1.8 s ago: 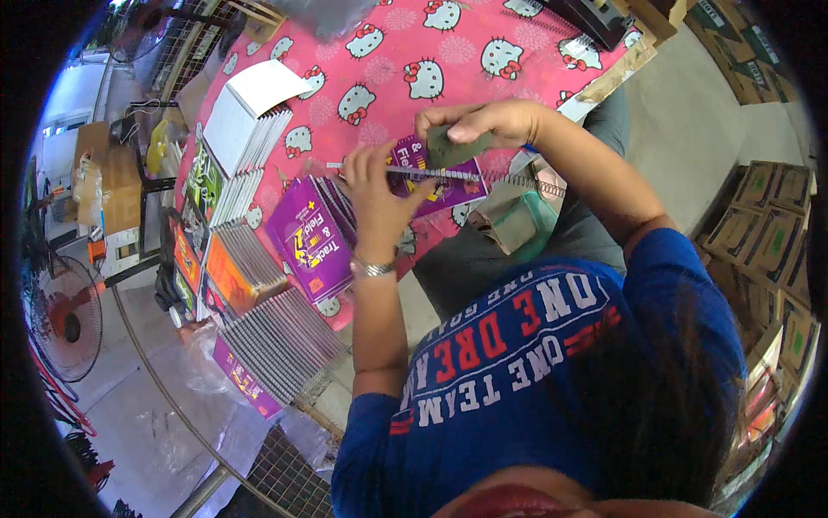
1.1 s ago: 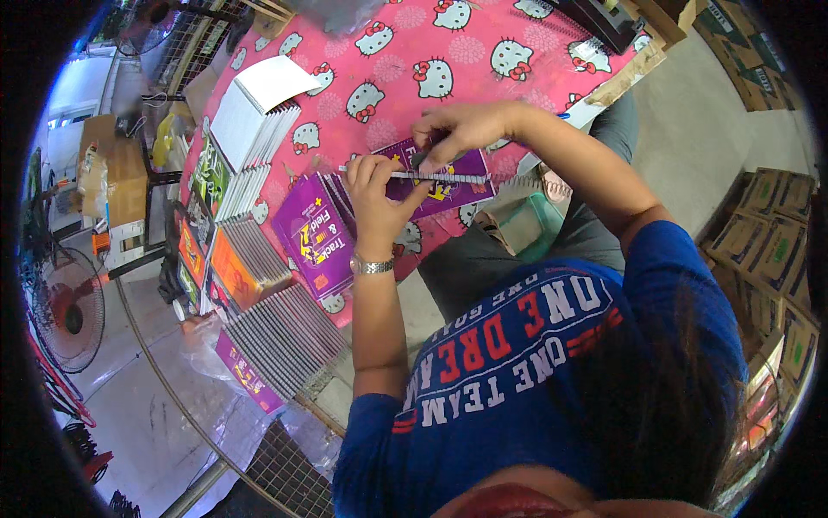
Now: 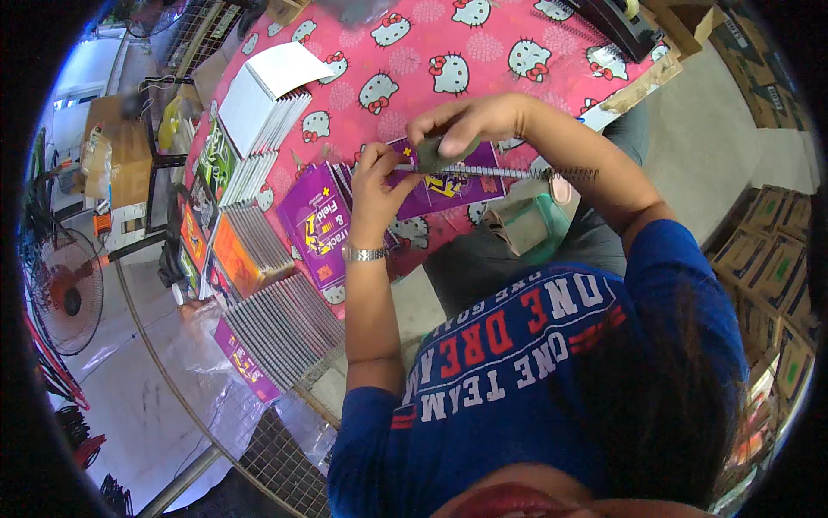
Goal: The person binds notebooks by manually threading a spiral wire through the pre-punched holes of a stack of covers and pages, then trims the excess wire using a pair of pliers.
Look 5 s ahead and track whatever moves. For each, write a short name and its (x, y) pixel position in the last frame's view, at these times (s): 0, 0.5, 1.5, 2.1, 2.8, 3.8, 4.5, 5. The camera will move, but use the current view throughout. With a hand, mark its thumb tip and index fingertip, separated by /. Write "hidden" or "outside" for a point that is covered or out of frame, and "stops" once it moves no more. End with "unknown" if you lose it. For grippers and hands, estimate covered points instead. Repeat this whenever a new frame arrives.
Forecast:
purple Track & Field notebook: (440, 171) (448, 174) (418, 136) (423, 130) (353, 187) (322, 231) stops
purple Track & Field notebook: (446, 186) (446, 186) (446, 186) (446, 186) (446, 186) (450, 179) (445, 141) (448, 145)
dark green rubber pad: (439, 153) (414, 148) (484, 72) stops
blue-handled pliers: hidden hidden (531, 145) (410, 223) (478, 161) (553, 138) stops
black spiral wire: (505, 172) (469, 174) (396, 126) (400, 127) (305, 184) hidden hidden hidden
black spiral wire: hidden hidden hidden hidden hidden hidden (569, 24) (512, 122)
left hand: (419, 178)/(403, 164) (420, 176)/(402, 156) (381, 177)/(372, 168) (384, 182)/(380, 179) (311, 241)/(310, 240) (437, 152)/(432, 134) (463, 135)/(470, 119) (470, 132)/(463, 119)
right hand: (440, 156)/(433, 159) (420, 166)/(426, 148) (532, 155)/(531, 126) (423, 214)/(402, 177) (482, 171)/(471, 149) (475, 150)/(475, 116) (553, 31)/(551, 15) (497, 121)/(483, 107)

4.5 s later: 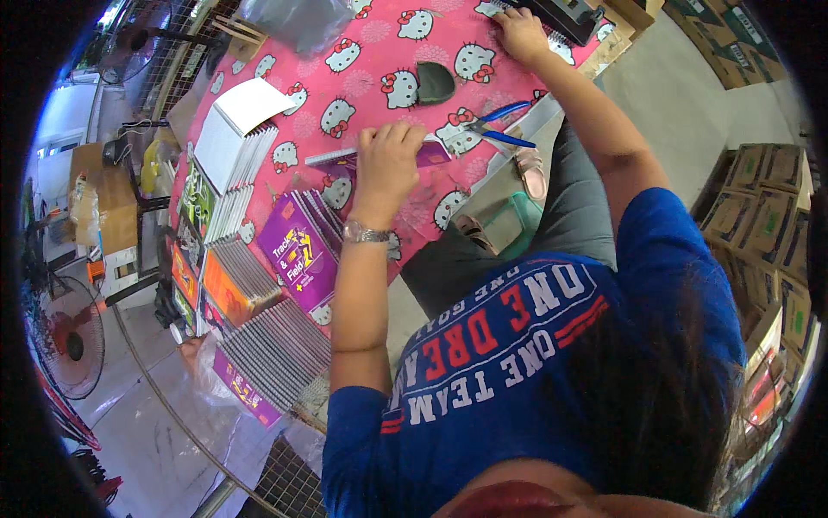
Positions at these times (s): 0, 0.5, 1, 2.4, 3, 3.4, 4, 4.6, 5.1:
purple Track & Field notebook: (382, 157) (384, 159) (388, 154) (385, 148) (382, 161) (373, 163) (366, 157) (363, 148) (361, 147)
dark green rubber pad: (435, 82) (435, 82) (435, 82) (429, 90) (423, 138) (403, 137) (378, 138) (358, 140) (343, 150)
black spiral wire: (507, 21) (456, 127) (456, 130) (481, 144) (480, 161) (482, 156) (443, 154) (426, 147) (406, 152)
left hand: (414, 147)/(418, 131) (420, 143)/(412, 132) (420, 145)/(413, 137) (403, 155)/(391, 145) (418, 172)/(395, 157) (394, 172)/(373, 157) (361, 173)/(343, 158) (355, 171)/(341, 160) (351, 172)/(337, 158)
right hand: (493, 31)/(489, 16) (442, 129)/(427, 118) (443, 134)/(423, 127) (439, 101)/(423, 80) (442, 144)/(409, 140) (421, 139)/(385, 137) (393, 153)/(366, 144) (374, 136)/(339, 140) (361, 151)/(333, 155)

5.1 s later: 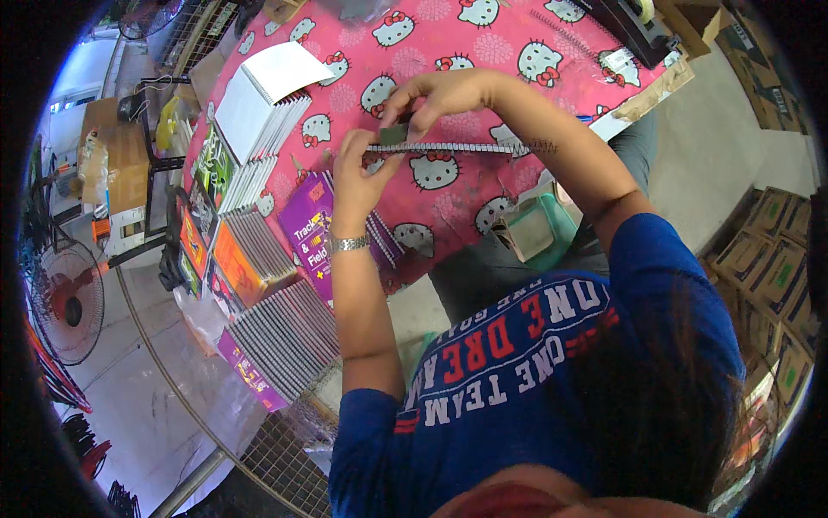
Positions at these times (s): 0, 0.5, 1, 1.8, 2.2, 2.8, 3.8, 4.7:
purple Track & Field notebook: (440, 148) (441, 139) (427, 154) (419, 174) (294, 269) (352, 197) (608, 141) (582, 158)
dark green rubber pad: (395, 133) (432, 90) (478, 67) stops
blue-handled pliers: (583, 119) (561, 140) (541, 158) (424, 255) (407, 246) (490, 179) stops
stack of purple notebooks: (323, 236) (323, 236) (323, 236) (323, 236) (323, 236) (347, 230) (635, 137) (576, 158)
black spiral wire: (466, 148) (441, 127) (407, 141) (401, 161) (285, 259) hidden hidden hidden
left hand: (396, 156)/(382, 139) (384, 152)/(373, 138) (396, 193)/(383, 182) (399, 212)/(394, 201) (253, 276)/(245, 272) (308, 197)/(331, 190) (575, 156)/(572, 119) (551, 192)/(544, 117)
right hand: (416, 139)/(382, 136) (446, 101)/(424, 83) (541, 166)/(540, 129) (445, 240)/(420, 216) (422, 246)/(407, 220) (374, 175)/(385, 167) (615, 178)/(645, 121) (618, 182)/(625, 125)

